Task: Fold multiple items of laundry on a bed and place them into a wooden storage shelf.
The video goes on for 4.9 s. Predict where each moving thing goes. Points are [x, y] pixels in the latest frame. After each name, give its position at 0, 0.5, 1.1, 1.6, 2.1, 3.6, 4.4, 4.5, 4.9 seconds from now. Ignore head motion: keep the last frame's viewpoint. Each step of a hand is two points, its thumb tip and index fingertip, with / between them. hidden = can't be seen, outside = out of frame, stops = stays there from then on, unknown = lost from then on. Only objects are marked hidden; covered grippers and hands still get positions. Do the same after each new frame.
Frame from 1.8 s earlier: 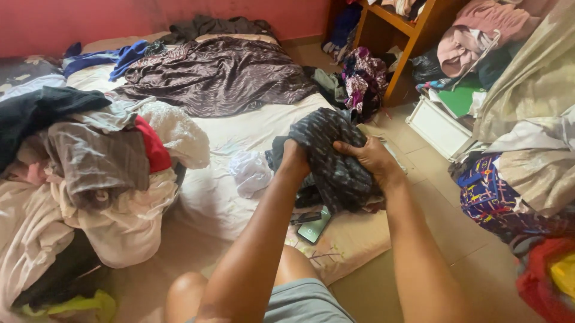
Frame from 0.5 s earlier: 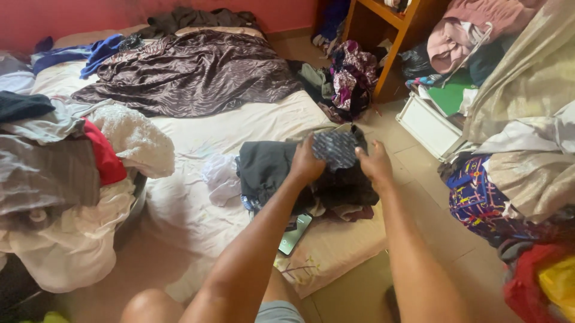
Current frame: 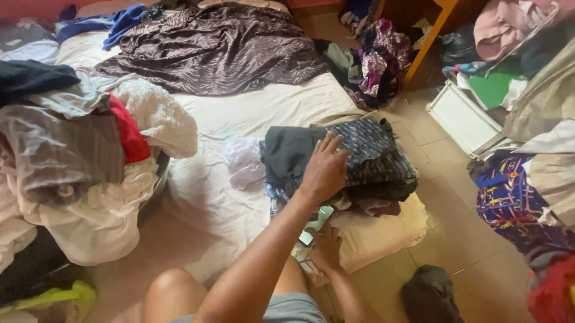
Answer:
white shirt with anchor print: [244, 161] [244, 161] [244, 161] [244, 167] [212, 175] [206, 157] [172, 245] stops
stack of dark folded clothes: [293, 160] [293, 160] [293, 160] [293, 160] [293, 160] [293, 160] [293, 160] [293, 160] [304, 167]
left hand: [342, 166]/[349, 153] [263, 169]/[264, 154] [207, 189]/[204, 175] [200, 193]/[198, 182] [186, 177]/[189, 173] outside [190, 198]/[185, 191] [228, 192]/[230, 187] [289, 156]/[252, 158]
right hand: [314, 244]/[309, 230] [306, 245]/[304, 231] [229, 187]/[226, 176] [230, 195]/[234, 184] [192, 158]/[190, 141] [211, 95]/[216, 106] [260, 211]/[258, 207] [295, 212]/[295, 207] [338, 164]/[340, 155]

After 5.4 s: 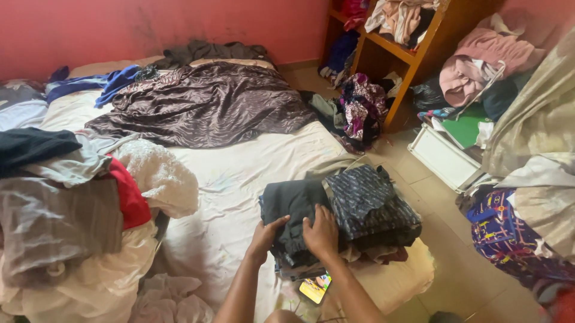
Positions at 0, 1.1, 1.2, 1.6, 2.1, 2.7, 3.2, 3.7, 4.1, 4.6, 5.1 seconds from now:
stack of dark folded clothes: [295, 215] [288, 231] [286, 236] [284, 238] [276, 233] [287, 227] [309, 180] [470, 85] outside outside outside
left hand: [286, 218]/[285, 218] [272, 229]/[281, 233] [267, 233]/[277, 235] [263, 232]/[275, 233] [257, 229]/[268, 233] [265, 221]/[274, 226] [260, 133]/[291, 154] outside outside outside outside
right hand: [305, 219]/[318, 204] [290, 222]/[307, 212] [287, 224]/[299, 225] [284, 222]/[291, 215] [273, 212]/[302, 196] [289, 204]/[308, 188] [335, 119]/[331, 116] outside outside outside outside

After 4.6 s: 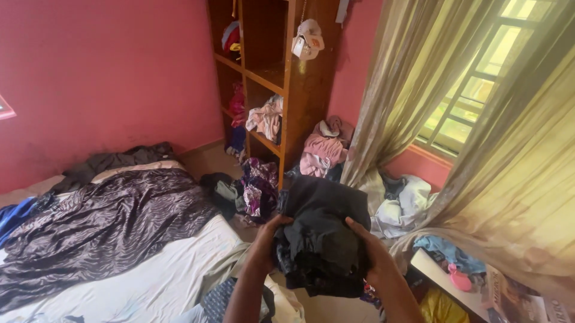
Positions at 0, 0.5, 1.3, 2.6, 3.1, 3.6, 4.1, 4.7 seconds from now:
stack of dark folded clothes: [322, 235] [318, 156] [272, 89] [239, 45] [244, 31] [259, 39] [264, 48] [263, 45]
left hand: [289, 218]/[295, 223] [292, 167]/[298, 171] [250, 113]/[255, 116] [229, 59]/[235, 65] [238, 46]/[243, 49] [253, 45]/[256, 52] [269, 64]/[261, 53] [270, 72]/[268, 64]
right hand: [350, 221]/[334, 226] [340, 164]/[326, 172] [282, 104]/[275, 113] [255, 64]/[251, 68] [261, 48]/[257, 50] [277, 54]/[275, 54] [284, 72]/[282, 79] [270, 61]/[275, 58]

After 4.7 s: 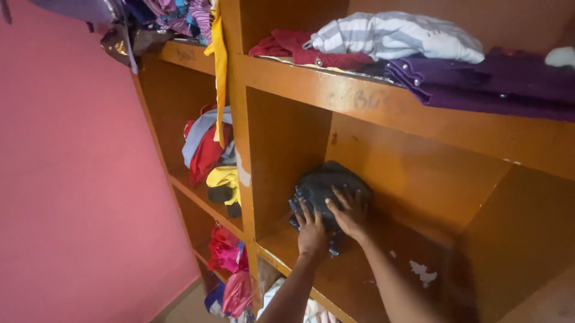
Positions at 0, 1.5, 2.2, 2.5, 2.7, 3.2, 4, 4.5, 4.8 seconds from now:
stack of dark folded clothes: [330, 199] [347, 210] [347, 210] [347, 210] hidden hidden hidden hidden hidden
left hand: [332, 229]/[320, 206] [326, 250]/[319, 231] outside outside outside unknown
right hand: [329, 204]/[335, 187] [336, 239]/[345, 226] [309, 275]/[306, 269] outside outside outside unknown

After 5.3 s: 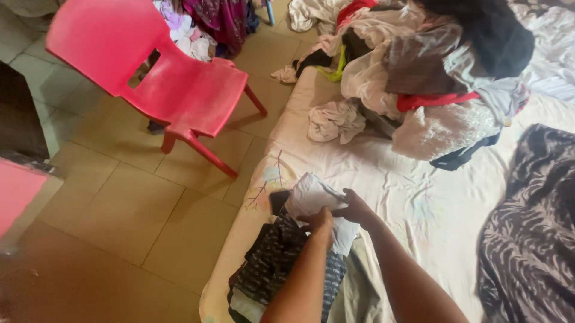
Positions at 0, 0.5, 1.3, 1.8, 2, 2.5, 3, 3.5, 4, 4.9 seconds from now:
stack of light grey and blue folded clothes: [322, 211] [320, 212] [318, 213] [345, 215] [358, 221] [415, 219] outside hidden hidden hidden
left hand: [326, 206]/[294, 218] [318, 211]/[286, 220] [316, 233]/[281, 237] [352, 204]/[315, 205] [364, 207]/[326, 204] [411, 205]/[369, 194] outside/[499, 221] unknown
right hand: [330, 212]/[344, 189] [326, 214]/[325, 200] [323, 214]/[320, 213] [354, 220]/[350, 216] [366, 224]/[360, 223] [432, 232]/[418, 226] outside/[568, 312] unknown

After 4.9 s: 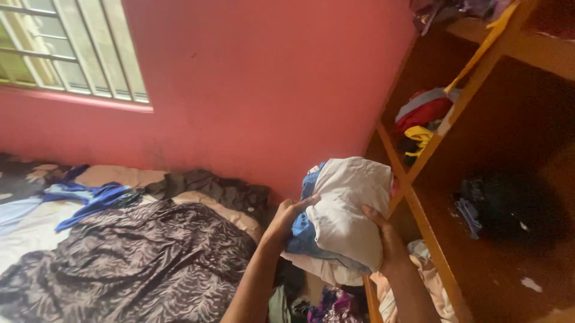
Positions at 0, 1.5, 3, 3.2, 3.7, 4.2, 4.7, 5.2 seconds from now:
stack of dark folded clothes: [508, 206] [508, 206] [508, 206] [508, 206] [508, 206] [508, 206] [518, 205] [525, 207]
stack of light grey and blue folded clothes: [341, 215] [539, 256] outside outside outside outside stops
left hand: [315, 195]/[310, 213] [529, 200]/[534, 215] outside/[536, 219] outside outside [568, 209]/outside [502, 209]/[535, 188] [497, 220]/[510, 197]
right hand: [369, 209]/[355, 207] outside/[569, 246] outside outside [543, 258]/[559, 265] [509, 248]/[524, 252] [486, 217]/[495, 209] [477, 225]/[486, 217]

